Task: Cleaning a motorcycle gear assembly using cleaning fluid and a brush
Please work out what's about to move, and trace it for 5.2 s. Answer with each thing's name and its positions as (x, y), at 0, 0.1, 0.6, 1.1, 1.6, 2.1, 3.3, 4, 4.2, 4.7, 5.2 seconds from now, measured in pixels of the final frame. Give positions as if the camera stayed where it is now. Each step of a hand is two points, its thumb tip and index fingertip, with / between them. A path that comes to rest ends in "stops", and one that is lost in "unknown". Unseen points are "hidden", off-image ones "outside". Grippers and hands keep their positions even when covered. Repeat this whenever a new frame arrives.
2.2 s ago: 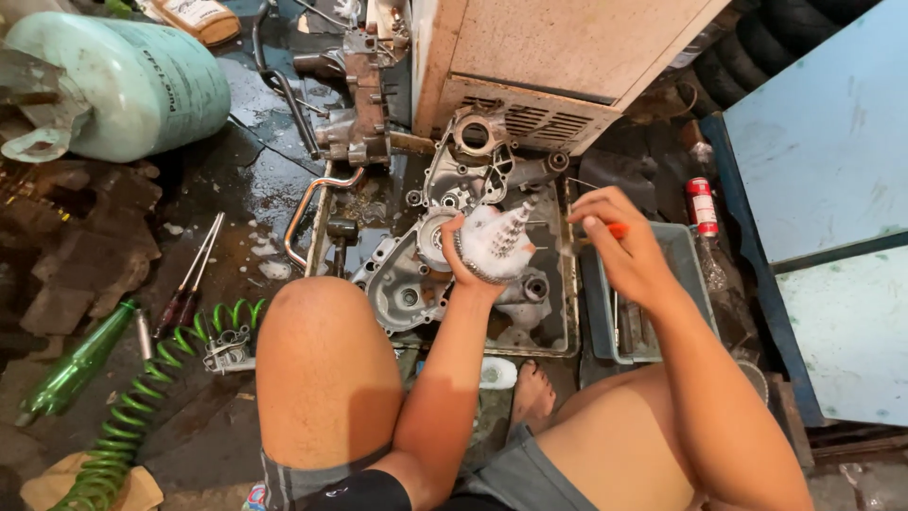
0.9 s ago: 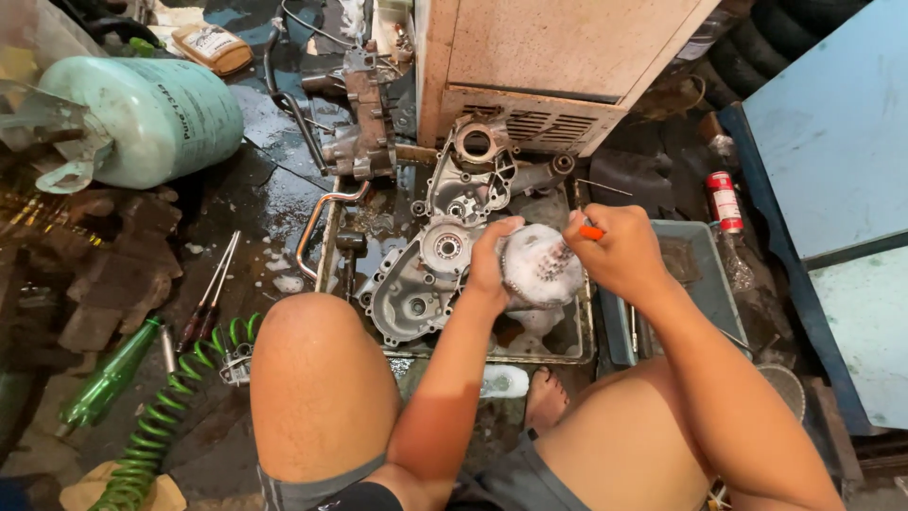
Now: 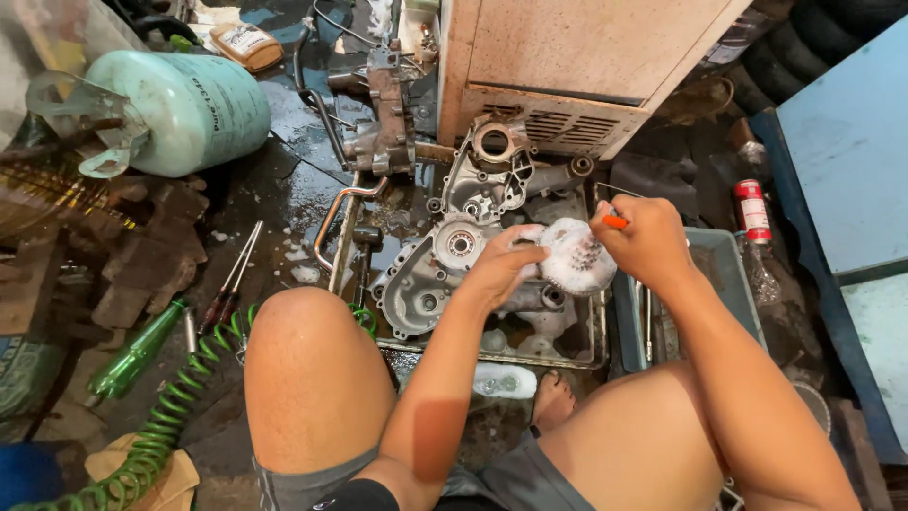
soapy metal gear with shaft: (575, 255) (575, 254) (569, 264) (569, 256) (557, 258) (531, 270) (491, 251) (482, 249) (484, 248) stops
orange-handled brush: (610, 223) (609, 225) (600, 246) (604, 230) (593, 228) (579, 228) (554, 252) (567, 249) (575, 239) (575, 245) (537, 281)
left hand: (552, 249)/(544, 228) (549, 243)/(545, 232) (526, 237)/(551, 256) (548, 240)/(560, 241) (499, 230)/(531, 217) (487, 243)/(530, 223) (443, 217)/(487, 224) (439, 221)/(481, 225) (444, 222)/(485, 225) (440, 223)/(477, 223) (439, 236)/(469, 241)
right hand: (599, 208)/(628, 231) (596, 210)/(626, 233) (589, 230)/(617, 249) (595, 217)/(623, 235) (586, 215)/(610, 237) (566, 218)/(574, 250) (542, 254)/(531, 245) (572, 234)/(556, 248) (576, 223)/(560, 236) (579, 237)/(560, 238) (520, 277)/(518, 273)

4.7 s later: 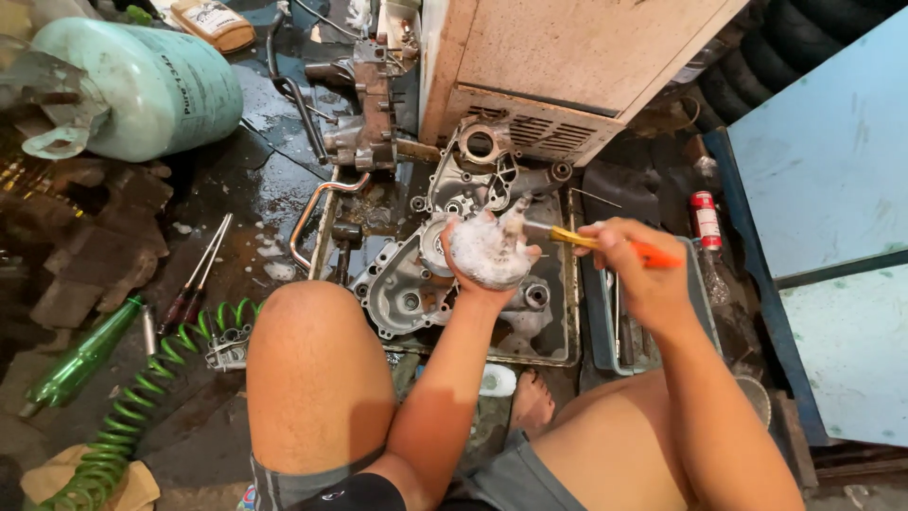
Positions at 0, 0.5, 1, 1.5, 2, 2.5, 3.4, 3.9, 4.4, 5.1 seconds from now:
soapy metal gear with shaft: (491, 248) (491, 250) (489, 248) (486, 247) (480, 248) (508, 257) (526, 261) (519, 267) (495, 255) (495, 255)
orange-handled brush: (596, 244) (556, 279) (557, 275) (557, 273) (555, 278) (573, 234) (589, 225) (587, 232) (565, 256) (556, 255)
left hand: (443, 218)/(482, 219) (440, 231)/(470, 238) (441, 226)/(471, 234) (438, 223)/(468, 230) (433, 226)/(466, 225) (471, 221)/(504, 227) (478, 233)/(526, 211) (479, 232)/(505, 232) (452, 233)/(469, 238) (456, 234)/(474, 238)
right hand: (601, 236)/(580, 237) (539, 275)/(537, 271) (545, 278)/(539, 274) (548, 269)/(536, 280) (540, 275)/(527, 280) (543, 234)/(563, 255) (570, 223)/(587, 256) (565, 227)/(589, 254) (554, 257)/(545, 254) (545, 257)/(544, 260)

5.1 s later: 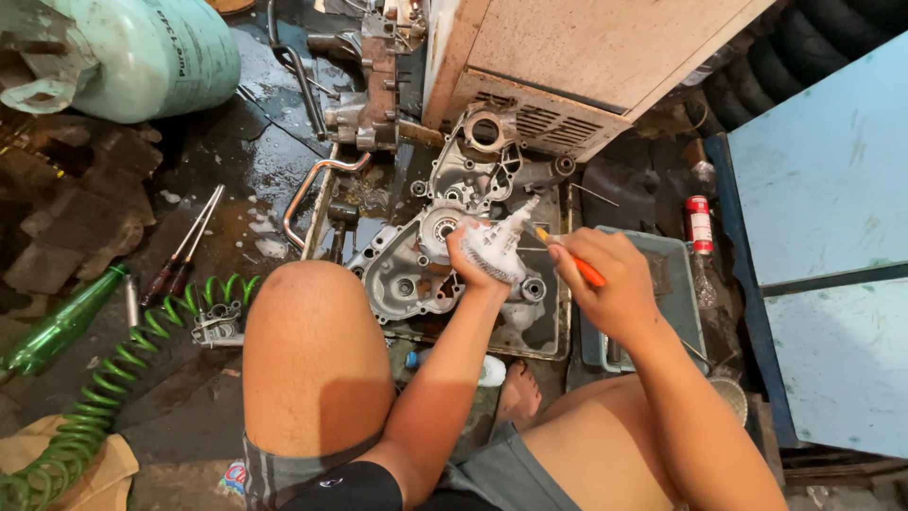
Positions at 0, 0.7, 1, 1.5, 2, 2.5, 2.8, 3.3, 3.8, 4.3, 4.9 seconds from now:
soapy metal gear with shaft: (495, 248) (501, 253) (501, 251) (496, 246) (490, 246) (496, 253) (493, 250) (493, 250) (497, 247) (508, 257) (530, 279)
orange-handled brush: (565, 253) (559, 255) (566, 246) (568, 256) (566, 265) (576, 274) (582, 260) (578, 261) (568, 268) (562, 274) (574, 243)
left hand: (457, 225)/(474, 229) (462, 226)/(477, 231) (459, 227)/(475, 232) (454, 221)/(480, 225) (449, 221)/(477, 226) (457, 221)/(484, 224) (457, 222)/(482, 224) (458, 218)/(484, 222) (456, 217)/(483, 220) (478, 218)/(501, 223) (521, 232)/(542, 244)
right hand: (553, 254)/(551, 257) (546, 248)/(550, 250) (556, 240)/(556, 241) (556, 258)/(550, 246) (553, 262)/(547, 265) (564, 263)/(557, 286) (575, 251)/(564, 268) (572, 252)/(559, 271) (564, 260)/(551, 271) (551, 276)/(550, 275) (561, 241)/(555, 248)

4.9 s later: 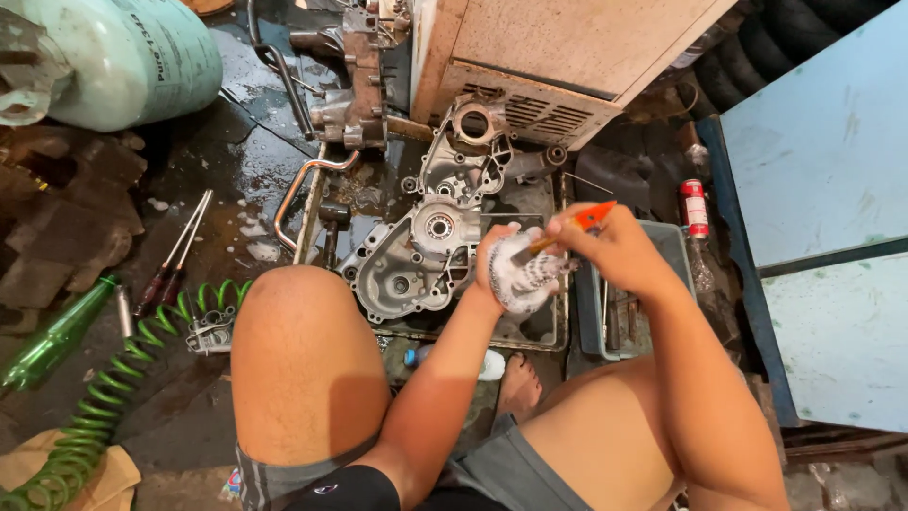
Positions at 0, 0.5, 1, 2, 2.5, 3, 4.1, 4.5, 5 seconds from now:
soapy metal gear with shaft: (522, 270) (500, 247) (494, 248) (493, 241) (491, 240) (489, 245) (503, 254) (524, 275) (523, 270)
orange-handled brush: (563, 231) (586, 231) (552, 254) (565, 251) (588, 234) (590, 231) (615, 216) (598, 217) (609, 213)
left hand: (511, 222)/(532, 233) (466, 210)/(502, 203) (460, 213)/(485, 216) (456, 211)/(470, 230) (454, 210)/(475, 220) (452, 211)/(479, 213) (471, 209)/(504, 212) (516, 222)/(540, 240) (507, 211)/(520, 237)
right hand: (549, 230)/(543, 237) (576, 233)/(572, 236) (536, 259)/(540, 260) (551, 250)/(554, 249) (578, 232)/(567, 241) (595, 225)/(574, 225) (631, 187)/(612, 210) (599, 195)/(587, 222) (594, 208)/(591, 213)

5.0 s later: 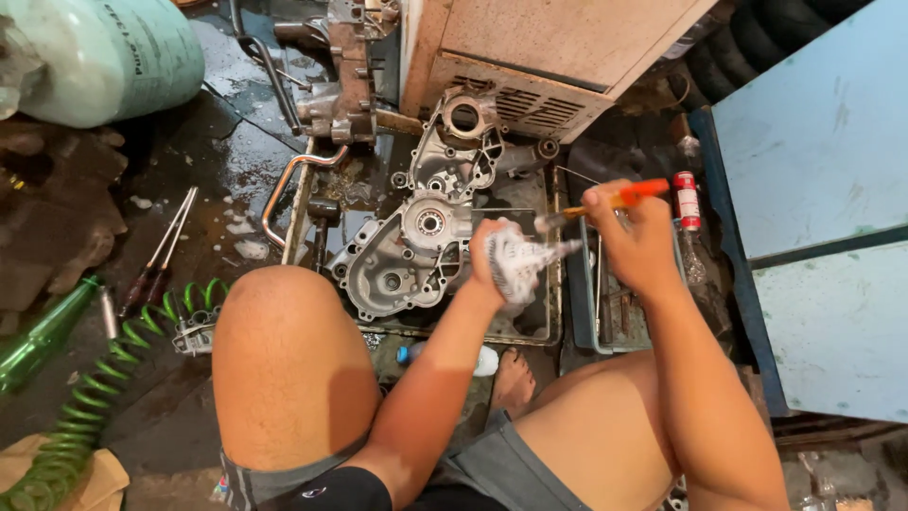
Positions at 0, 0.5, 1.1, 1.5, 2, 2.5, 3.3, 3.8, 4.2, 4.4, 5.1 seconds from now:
soapy metal gear with shaft: (516, 264) (492, 239) (491, 239) (485, 238) (483, 236) (479, 235) (483, 242) (486, 244) (485, 245) (490, 245) (519, 252)
orange-handled brush: (603, 204) (565, 238) (556, 240) (554, 245) (559, 243) (566, 241) (588, 232) (591, 239) (586, 232) (582, 226) (556, 221)
left hand: (500, 204)/(514, 231) (449, 220)/(465, 225) (448, 218)/(460, 224) (444, 217)/(457, 220) (441, 214)/(457, 217) (438, 213)/(457, 216) (442, 209)/(475, 213) (449, 211)/(483, 210) (447, 211)/(475, 213) (447, 215)/(475, 217) (477, 209)/(544, 222)
right hand: (588, 200)/(584, 205) (544, 236)/(540, 247) (538, 236)/(547, 241) (535, 247)/(538, 253) (537, 241)/(539, 257) (540, 236)/(531, 255) (568, 224)/(547, 226) (562, 230)/(544, 237) (578, 219)/(552, 231) (566, 215)/(543, 219) (544, 215)/(561, 228)

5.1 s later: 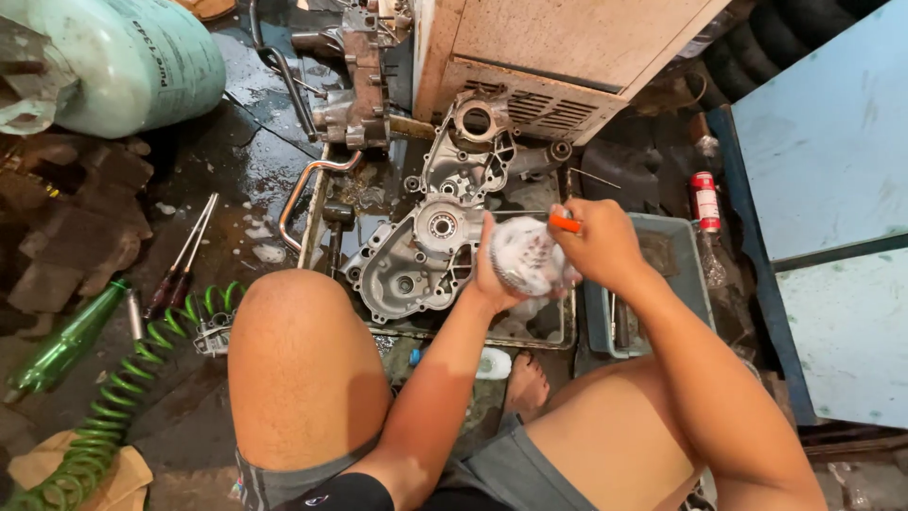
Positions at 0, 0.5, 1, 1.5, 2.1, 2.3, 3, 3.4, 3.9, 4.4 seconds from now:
soapy metal gear with shaft: (526, 255) (534, 259) (518, 253) (499, 244) (493, 243) (492, 244) (494, 243) stops
orange-handled brush: (563, 224) (572, 237) (609, 221) (578, 249) (575, 239) (580, 224) (581, 245) (587, 237) (577, 237) (575, 238)
left hand: (485, 213)/(551, 226) (479, 224)/(527, 209) (476, 223)/(497, 233) (463, 215)/(477, 225) (454, 213)/(475, 225) (458, 215)/(483, 219) (455, 221)/(479, 224) (457, 220)/(478, 226) stops
right hand: (551, 219)/(568, 231) (564, 224)/(589, 244) (613, 192)/(611, 223) (562, 250)/(560, 250) (557, 237)/(557, 249) (570, 220)/(561, 234) (569, 236)/(556, 259) (569, 230)/(556, 244) (560, 232)/(558, 239) (560, 230)/(556, 241)

